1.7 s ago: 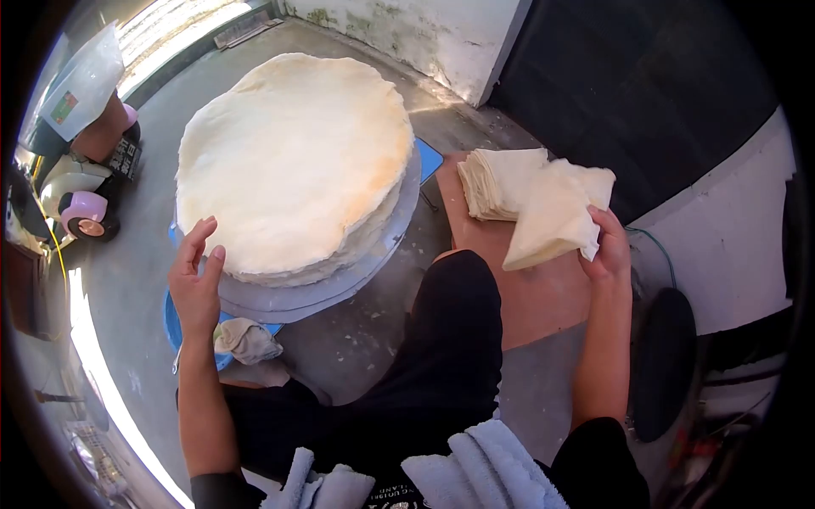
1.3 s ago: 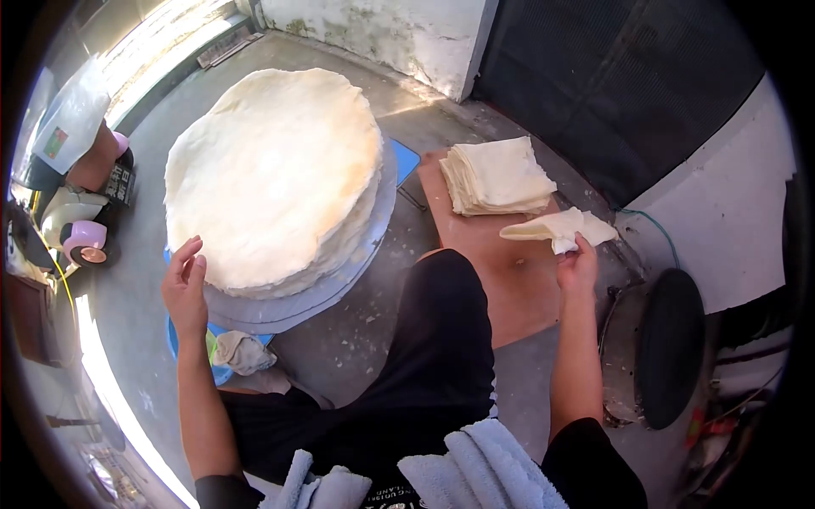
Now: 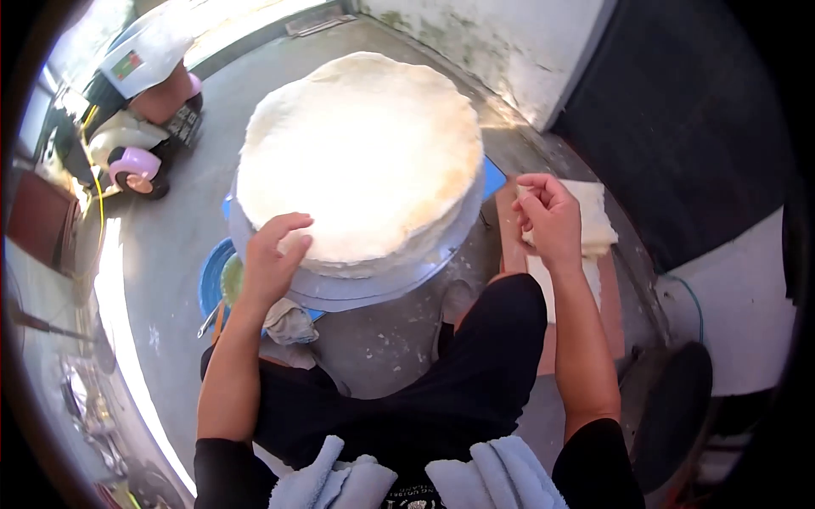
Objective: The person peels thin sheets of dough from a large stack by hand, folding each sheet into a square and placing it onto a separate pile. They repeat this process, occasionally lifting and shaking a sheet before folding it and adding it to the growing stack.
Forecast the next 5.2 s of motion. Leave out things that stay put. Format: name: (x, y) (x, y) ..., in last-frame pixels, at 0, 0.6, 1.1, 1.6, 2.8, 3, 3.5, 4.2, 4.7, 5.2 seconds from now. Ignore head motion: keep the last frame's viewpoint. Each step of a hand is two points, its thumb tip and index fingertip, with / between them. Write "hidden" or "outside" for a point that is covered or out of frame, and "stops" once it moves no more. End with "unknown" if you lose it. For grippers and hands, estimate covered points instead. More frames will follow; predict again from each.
thin dough sheet: (359, 155) (362, 162) (361, 167) (358, 168) (350, 173) (348, 169) (334, 159) (352, 284) (319, 56) outside
left hand: (307, 240)/(308, 223) (331, 276)/(331, 255) (320, 280)/(316, 268) (333, 296)/(336, 273) (328, 291)/(332, 269) (320, 280)/(322, 254) (267, 221)/(243, 179) (193, 267)/(182, 252) (97, 29)/(109, 45) unknown
right hand: (523, 193)/(517, 183) (434, 85)/(433, 73) (435, 82)/(436, 81) (407, 70)/(407, 66) (369, 80)/(368, 75) (366, 89)/(358, 84) (395, 219)/(368, 219) (549, 335)/(535, 312) unknown

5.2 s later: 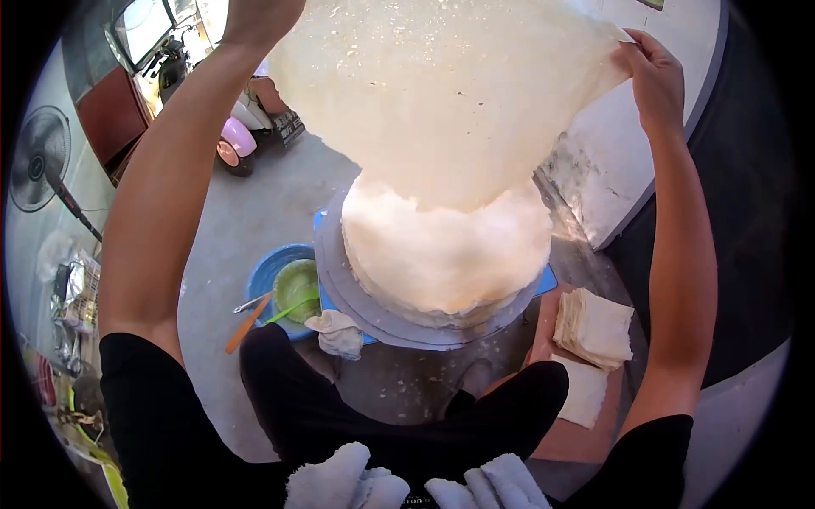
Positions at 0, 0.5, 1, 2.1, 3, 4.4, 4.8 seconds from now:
thin dough sheet: (446, 83) (441, 249) (432, 223) (455, 259) (454, 243) (408, 243) (404, 240)
left hand: outside (387, 329)/(399, 320) (411, 179)/(403, 167) (333, 251)/(330, 250) (345, 244)/(340, 222) (436, 303)/(433, 272) (349, 260)/(357, 268)
right hand: (623, 38)/(613, 29) (546, 277)/(540, 266) (557, 245)/(552, 250) (538, 249)/(544, 259) (547, 257)/(550, 262) (445, 232)/(465, 207) (427, 262)/(442, 231)

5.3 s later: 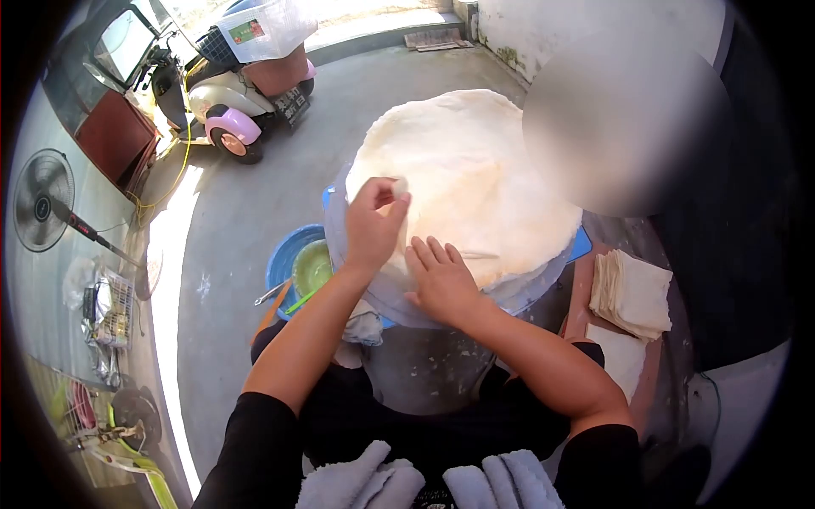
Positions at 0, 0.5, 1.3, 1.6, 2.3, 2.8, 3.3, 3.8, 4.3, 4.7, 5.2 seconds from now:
thin dough sheet: (448, 216) (462, 203) (459, 210) (457, 210) (686, 231) (651, 288) (647, 301) stops
left hand: (404, 196)/(397, 190) (464, 210)/(453, 179) (407, 234)/(405, 214) (398, 233)/(400, 222) (393, 240)/(399, 233) (400, 238)/(404, 231) (416, 265)/(422, 249) (423, 288)/(432, 270) (415, 312)/(425, 291) stops
right hand: (407, 296)/(413, 250) (455, 247)/(460, 242) (480, 226)/(496, 223) (470, 210)/(475, 209) (698, 233)/(700, 227) (641, 303)/(638, 300) (628, 313)/(626, 313) (561, 161)/(564, 152) (555, 149)/(561, 147) (540, 151)/(541, 144) (525, 160)/(530, 158)

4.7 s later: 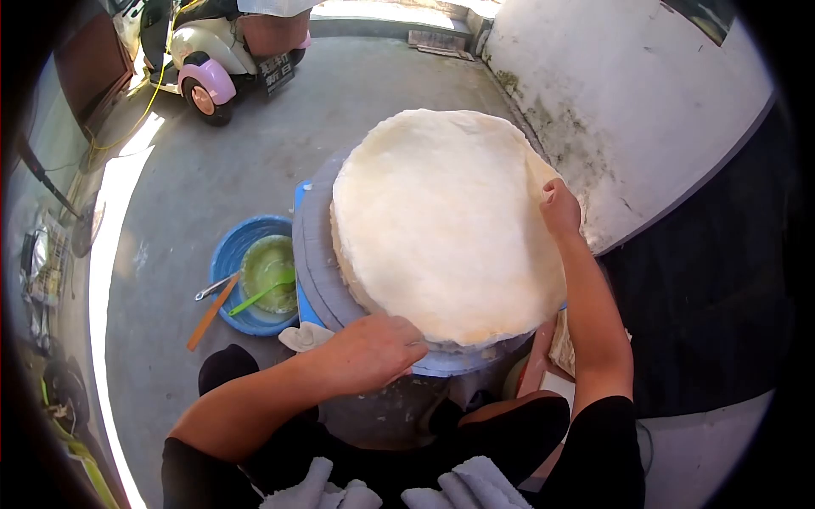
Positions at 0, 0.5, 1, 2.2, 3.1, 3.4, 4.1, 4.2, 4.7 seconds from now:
thin dough sheet: (448, 227) (446, 227) (425, 234) (436, 366) (589, 161) (458, 172) (465, 288) (461, 303) (473, 249)
left hand: (406, 371)/(417, 352) (406, 371)/(420, 351) (399, 338)/(415, 310) (334, 357)/(342, 328) unknown
right hand: (546, 202)/(549, 195) (532, 209)/(536, 208) (477, 231)/(461, 216) outside unknown

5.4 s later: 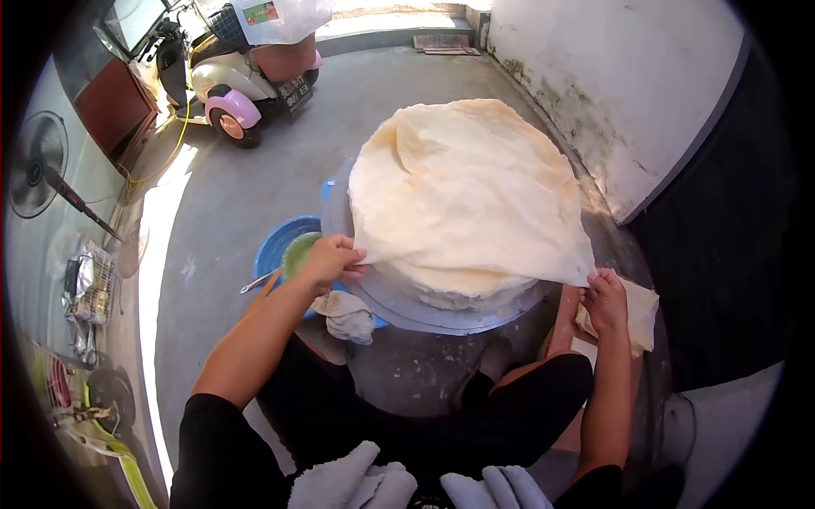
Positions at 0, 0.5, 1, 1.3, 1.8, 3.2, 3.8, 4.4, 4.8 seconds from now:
thin dough sheet: (469, 223) (484, 188) (461, 215) (464, 226) (448, 231) (434, 226) (471, 223) (474, 222) (472, 233)
left hand: (366, 250)/(361, 250) (316, 96)/(316, 104) (328, 222)/(328, 221) (339, 228)/(331, 212) (519, 314)/(521, 264) (348, 240)/(349, 242) (492, 267)/(493, 261) (475, 267)/(482, 241) (424, 270)/(433, 244)
right hand: (592, 275)/(593, 274) (664, 144)/(663, 142) (601, 251)/(605, 245) (588, 266)/(590, 263) (527, 210)/(528, 206) (443, 282)/(453, 240) (434, 313)/(439, 286) (499, 242)/(521, 236) (501, 248)/(517, 243)

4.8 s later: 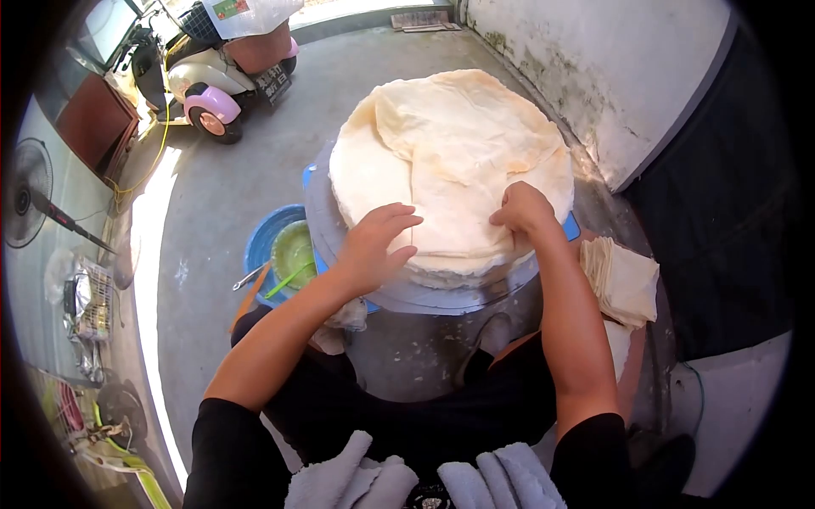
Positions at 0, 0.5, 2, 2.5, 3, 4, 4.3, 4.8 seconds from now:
thin dough sheet: (461, 207) (528, 228) (605, 350) (605, 351) (601, 355) (511, 288) stops
thin dough sheet: (456, 131) (456, 131) (456, 131) (456, 131) (456, 131) (411, 159) (426, 167) (430, 171)
left hand: (411, 250)/(419, 221) (379, 232)/(383, 216) (388, 235)/(392, 222) (386, 238)/(390, 224) (384, 242)/(389, 228) (401, 281)/(408, 262) (400, 279)/(404, 261) (401, 289)/(404, 270)
right hand: (493, 221)/(509, 215) (546, 190)/(529, 179) (578, 370)/(584, 368) (605, 372)/(600, 377) (606, 384)/(601, 388) (502, 127)/(506, 128) (511, 85)/(515, 77) (525, 111)/(526, 104)

